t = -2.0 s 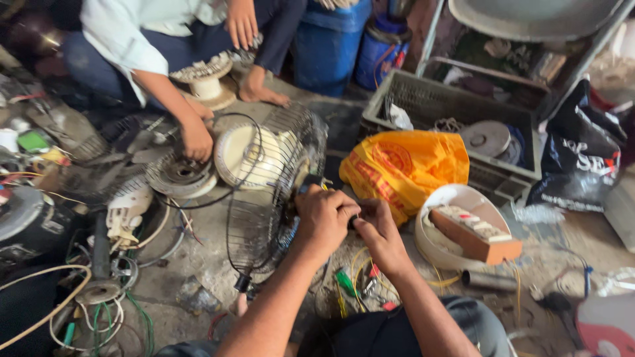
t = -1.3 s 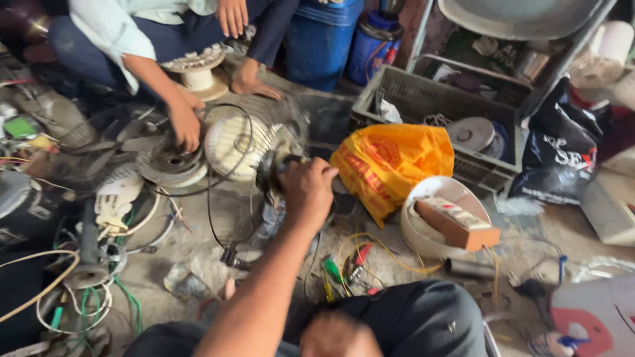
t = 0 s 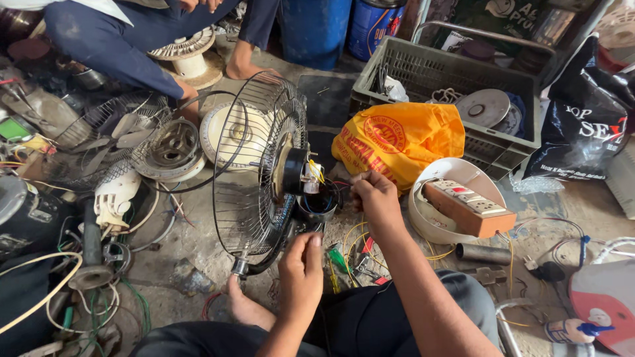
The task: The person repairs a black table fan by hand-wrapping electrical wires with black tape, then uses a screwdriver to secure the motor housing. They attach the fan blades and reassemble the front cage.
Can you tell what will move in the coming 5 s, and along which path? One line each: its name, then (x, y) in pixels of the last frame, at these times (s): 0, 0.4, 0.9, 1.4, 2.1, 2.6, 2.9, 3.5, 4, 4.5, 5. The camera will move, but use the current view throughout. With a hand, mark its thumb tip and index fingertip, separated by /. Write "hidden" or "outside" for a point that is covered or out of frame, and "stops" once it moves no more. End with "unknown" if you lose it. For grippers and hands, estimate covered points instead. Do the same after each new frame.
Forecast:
black table fan with wire cage: (270, 174) (275, 172) (276, 175) (274, 176) (274, 176) (276, 176) (270, 174) (268, 178) (265, 179) (190, 192) (237, 181)
black vented motor cover: (319, 203) (319, 201) (325, 203) (343, 226) (348, 200) (335, 187) (342, 184) (307, 176) (297, 174) (218, 188) (275, 200)
left hand: (316, 239)/(318, 234) (325, 240)/(317, 226) (329, 227)/(330, 220) (342, 250)/(336, 242) (337, 192)/(324, 189) (250, 173)/(205, 136) (249, 177)/(231, 153) (246, 176)/(236, 157) (210, 178)/(224, 178) (63, 222)/(99, 236) (115, 192)/(146, 212)
right hand: (354, 182)/(355, 183) (353, 186)/(351, 178) (383, 204)/(379, 198) (359, 240)/(352, 230) (357, 225)/(355, 199) (348, 199)/(353, 173) (356, 197)/(358, 177) (314, 193)/(329, 159) (303, 195)/(323, 157) (237, 221)/(253, 161) (309, 208)/(316, 179)

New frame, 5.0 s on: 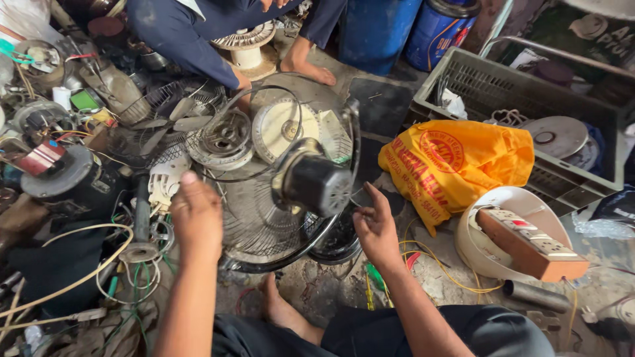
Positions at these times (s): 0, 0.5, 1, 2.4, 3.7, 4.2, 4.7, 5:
black table fan with wire cage: (290, 178) (320, 185) (332, 189) (332, 189) (332, 189) (320, 181) (321, 203) (281, 248)
black vented motor cover: (320, 185) (320, 185) (320, 185) (320, 185) (320, 185) (320, 185) (369, 210) (329, 256)
left hand: (186, 176)/(208, 199) (233, 164)/(247, 180) (72, 356)/(81, 356) (216, 270)/(198, 264) (232, 245)/(216, 233) (282, 170)/(265, 162) (244, 196)/(263, 223) (162, 310)/(195, 335)
right hand: (357, 215)/(366, 186) (382, 218)/(384, 200) (378, 260)/(377, 250) (355, 344)/(347, 332) (514, 345)/(529, 336) (439, 278)/(435, 267) (373, 236)/(383, 192) (343, 301)/(345, 218)

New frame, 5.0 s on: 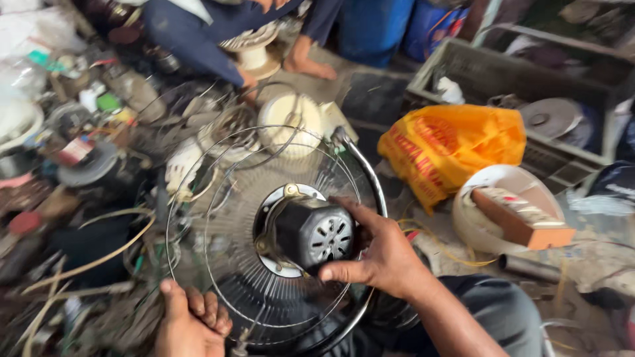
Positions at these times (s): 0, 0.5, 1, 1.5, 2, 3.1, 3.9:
black table fan with wire cage: (283, 233) (254, 286) (256, 275) (251, 268) (275, 277) (322, 302) (297, 306)
black vented motor cover: (316, 235) (247, 268) (244, 246) (220, 251) (248, 265) (310, 287) (300, 277)
left hand: (165, 285)/(196, 310) outside (246, 283)/(205, 222) (236, 279)/(184, 234) (173, 264)/(120, 258) (313, 320)/(273, 254) (303, 314)/(269, 256)
right hand: (326, 276)/(335, 199) (258, 310)/(272, 237) (249, 277)/(261, 222) (324, 211)/(329, 173) (367, 237)/(375, 217) (387, 210)/(403, 182) (313, 285)/(317, 256)

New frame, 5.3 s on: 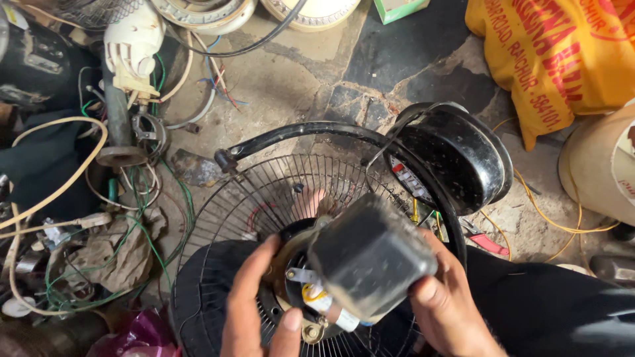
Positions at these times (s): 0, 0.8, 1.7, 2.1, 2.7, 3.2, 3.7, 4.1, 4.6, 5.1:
black table fan with wire cage: (308, 263) (305, 262) (313, 266) (312, 259) (303, 254) (296, 253) (297, 262) (285, 287) (300, 297) (308, 308)
black vented motor cover: (372, 258) (395, 240) (334, 281) (328, 282) (330, 276) (327, 275) (323, 280) (317, 272) (311, 293) (333, 285)
small metal screw: hidden hidden hidden hidden (354, 275) (336, 274) hidden hidden hidden (341, 278)
left hand: (297, 310)/(265, 258) (300, 260)/(310, 238) (340, 330)/(283, 240) (334, 323)/(286, 237) (331, 316)/(290, 232) (330, 320)/(288, 233) (333, 324)/(284, 236) (328, 325)/(275, 234) (337, 345)/(275, 234) (343, 338)/(289, 229)
right hand: (426, 294)/(392, 236) (458, 263)/(402, 222) (350, 339)/(359, 249) (348, 339)/(354, 248) (371, 286)/(365, 277) (348, 284)/(346, 273) (320, 276)/(332, 268) (299, 279)/(320, 264) (304, 280)/(328, 277) (457, 247)/(461, 239)

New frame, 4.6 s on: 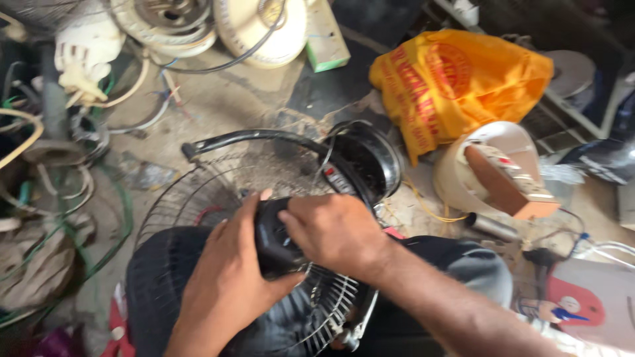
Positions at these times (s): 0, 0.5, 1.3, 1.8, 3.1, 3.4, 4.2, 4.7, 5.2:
black table fan with wire cage: (273, 238) (279, 247) (272, 235) (272, 250) (264, 247) stops
black vented motor cover: (280, 238) (296, 231) (305, 235) (301, 230) stops
yellow-handled screwdriver: hidden hidden (395, 208) (393, 175) (338, 184) (334, 184) (335, 181) (332, 178) (338, 189)
left hand: (301, 277)/(255, 186) (305, 273)/(265, 183) (311, 282)/(263, 203) (309, 275)/(264, 195) stops
right hand: (279, 221)/(295, 221) (373, 233)/(375, 228) (393, 211)/(397, 204) (400, 182)/(413, 133) (342, 194)/(338, 139) (329, 190)/(329, 137) (327, 189)/(329, 139) (328, 188)/(330, 132) (331, 194)/(337, 148)

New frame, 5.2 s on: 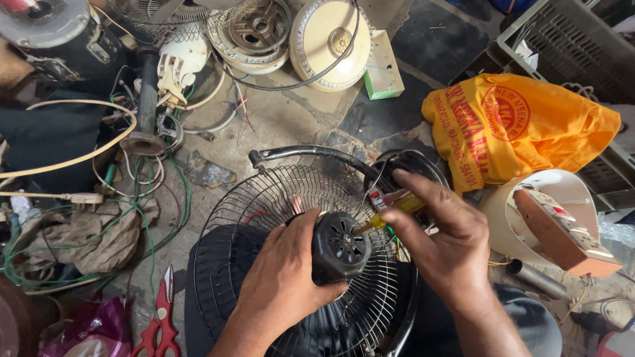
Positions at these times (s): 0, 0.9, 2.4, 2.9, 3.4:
black table fan with wire cage: (310, 258) (310, 258) (318, 258) (313, 254) (314, 243)
left hand: (342, 290)/(314, 205) (344, 290)/(316, 205) (193, 274)/(190, 264) (224, 270)/(199, 253) (259, 233)/(202, 200)
right hand: (385, 216)/(399, 173) (382, 214)/(404, 174) (456, 223)/(464, 211) (411, 253)/(409, 247) (409, 248)/(411, 238)

